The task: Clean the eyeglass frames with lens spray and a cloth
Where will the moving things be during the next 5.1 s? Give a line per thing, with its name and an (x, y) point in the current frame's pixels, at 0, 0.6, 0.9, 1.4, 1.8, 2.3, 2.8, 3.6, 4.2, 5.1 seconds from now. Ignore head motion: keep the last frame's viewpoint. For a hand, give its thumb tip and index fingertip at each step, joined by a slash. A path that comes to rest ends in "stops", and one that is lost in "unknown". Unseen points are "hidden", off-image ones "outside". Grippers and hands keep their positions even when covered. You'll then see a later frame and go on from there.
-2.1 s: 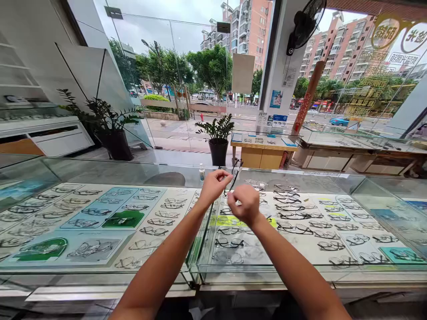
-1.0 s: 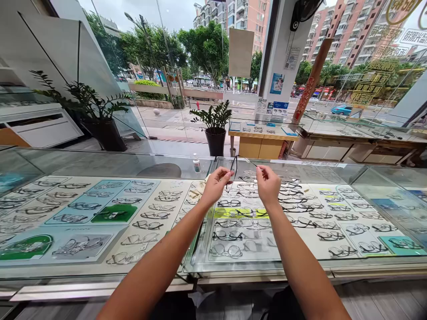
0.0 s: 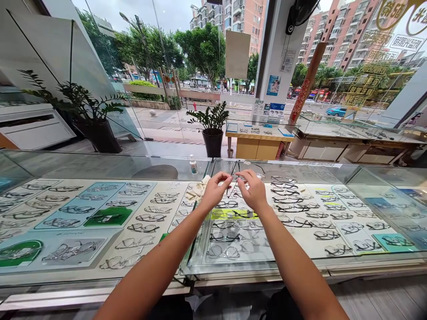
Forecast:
black thin-framed eyeglasses: (235, 176) (216, 171) (216, 170) (233, 176) (240, 177) (243, 176) (243, 175) (248, 157) (239, 148) (242, 147)
small white spray bottle: (193, 165) (193, 165) (193, 165) (193, 165) (193, 165) (193, 165) (191, 164) (213, 147) (175, 106) (192, 111)
left hand: (233, 178)/(232, 181) (218, 168)/(217, 172) (221, 169)/(219, 172) (233, 179)/(232, 180) (222, 170)/(226, 176) (195, 167)/(198, 170) (202, 166)/(199, 164) (223, 156)/(222, 150) (186, 118)/(204, 152) (228, 142)/(218, 165)
right hand: (239, 179)/(235, 175) (245, 176)/(243, 178) (243, 177)/(243, 181) (230, 184)/(228, 180) (235, 180)/(233, 180) (239, 178)/(236, 182) (238, 178)/(237, 183) (244, 155)/(242, 159) (237, 148)/(236, 155) (241, 143)/(236, 150)

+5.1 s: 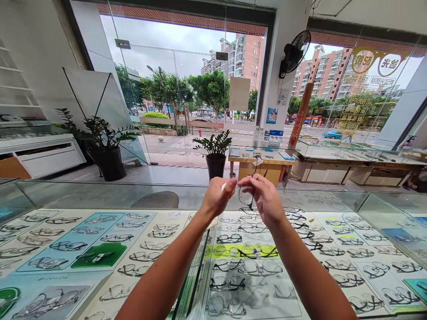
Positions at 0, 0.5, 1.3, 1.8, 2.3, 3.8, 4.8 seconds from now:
black thin-framed eyeglasses: (251, 183) (254, 181) (252, 181) (251, 181) (253, 183) (243, 190) (245, 190)
small white spray bottle: (224, 187) (231, 184) (196, 190) (197, 191) stops
beige cleaning cloth: (211, 222) (211, 222) (211, 222) (211, 222) (210, 222) (244, 197) (254, 193)
left hand: (238, 178)/(227, 200) (226, 170)/(228, 190) (200, 197)/(197, 191) (205, 179)/(205, 176) (214, 222)/(213, 213) (234, 174)/(232, 175) (241, 177)/(241, 182)
right hand: (250, 179)/(245, 185) (253, 178)/(248, 183) (250, 179)/(245, 183) (252, 178)/(249, 184) (254, 179)/(248, 184) (243, 185)/(240, 195) (242, 190)/(237, 200)

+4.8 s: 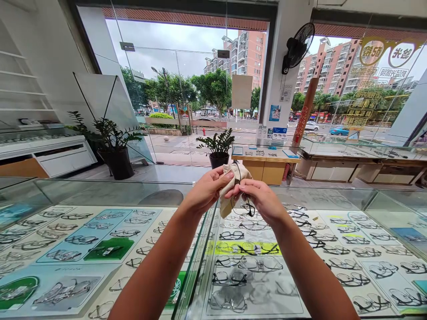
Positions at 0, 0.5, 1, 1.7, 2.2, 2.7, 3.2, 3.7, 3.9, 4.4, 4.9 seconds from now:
beige cleaning cloth: (232, 186) (235, 182) (233, 185) (232, 174) (231, 177) (227, 178) (231, 181) (232, 181) (228, 185) (208, 195) (211, 187)
left hand: (238, 173)/(238, 178) (236, 173)/(236, 179) (236, 175)/(235, 179) (239, 174)/(234, 173) (241, 174)/(240, 191) (242, 174)/(237, 178) (242, 175)/(242, 175) (243, 173)/(239, 185) (243, 178)/(239, 186) (239, 183)/(234, 192) (234, 180)/(233, 184)

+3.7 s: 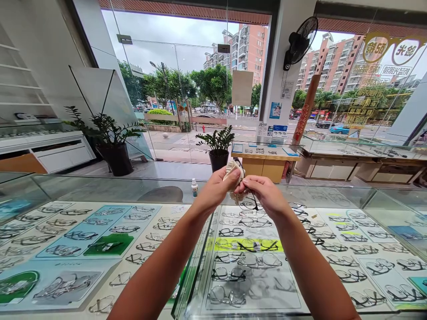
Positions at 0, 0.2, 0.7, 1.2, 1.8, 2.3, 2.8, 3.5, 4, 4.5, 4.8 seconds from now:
black thin-framed eyeglasses: (244, 184) (243, 185) (240, 189) (241, 187) (241, 185) (240, 186) (239, 185) (243, 183) (254, 171) (249, 169) (250, 168)
beige cleaning cloth: (234, 178) (232, 181) (223, 190) (226, 181) (229, 180) (229, 181) (231, 179) (233, 177) (240, 191) (245, 200) (245, 197)
left hand: (243, 170)/(238, 182) (243, 175)/(239, 183) (239, 181)/(234, 190) (234, 177)/(233, 181) (238, 173)/(235, 179) (236, 165)/(234, 179) (235, 163)/(235, 180) (230, 160)/(239, 173) (244, 175)/(243, 189) (255, 179)/(252, 188) (259, 186)/(257, 181)
right hand: (241, 180)/(239, 192) (242, 181)/(239, 192) (237, 186)/(235, 197) (240, 180)/(236, 192) (240, 179)/(236, 189) (236, 181)/(235, 193) (237, 180)/(236, 193) (243, 174)/(238, 186) (256, 166)/(250, 172) (251, 169)/(245, 175) (254, 167)/(247, 172)

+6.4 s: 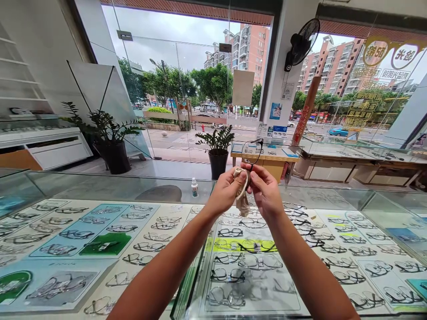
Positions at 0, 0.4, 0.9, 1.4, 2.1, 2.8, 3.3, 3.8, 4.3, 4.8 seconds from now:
black thin-framed eyeglasses: (250, 164) (251, 166) (252, 165) (253, 166) (266, 164) (255, 180) (261, 181) (257, 186) (245, 161) (245, 161)
beige cleaning cloth: (242, 190) (241, 191) (244, 192) (245, 193) (235, 181) (212, 210) (217, 213) stops
left hand: (250, 173)/(250, 177) (253, 179)/(250, 181) (250, 177)/(252, 181) (252, 178)/(256, 177) (241, 168)/(242, 180) (225, 202)/(219, 204) (248, 196)/(243, 151) (253, 194)/(246, 167) (237, 171)/(219, 150) (235, 169)/(216, 150)
right hand: (251, 173)/(249, 167) (251, 175)/(246, 169) (252, 174)/(247, 169) (255, 171)/(250, 170) (272, 164)/(270, 164) (259, 178)/(258, 182) (268, 177)/(266, 183) (265, 183)/(264, 190) (262, 176)/(271, 154) (260, 174)/(273, 155)

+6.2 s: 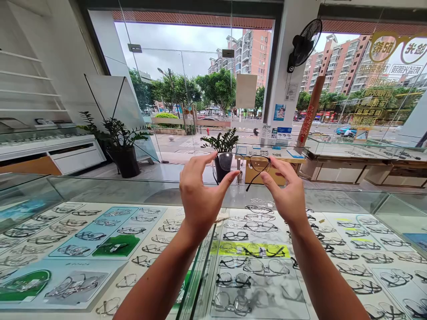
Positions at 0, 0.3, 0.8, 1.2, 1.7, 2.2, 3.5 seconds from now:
left hand: (238, 171)/(220, 156) (238, 171)/(221, 156) (239, 170)/(224, 155) (241, 171)/(224, 156) (236, 168)/(225, 153) (238, 169)/(226, 155) (242, 172)/(229, 158)
right hand: (262, 173)/(266, 155) (264, 172)/(269, 156) (266, 172)/(273, 153) (265, 172)/(268, 154) (262, 170)/(268, 152) (262, 171)/(268, 150) (278, 160)/(274, 164)

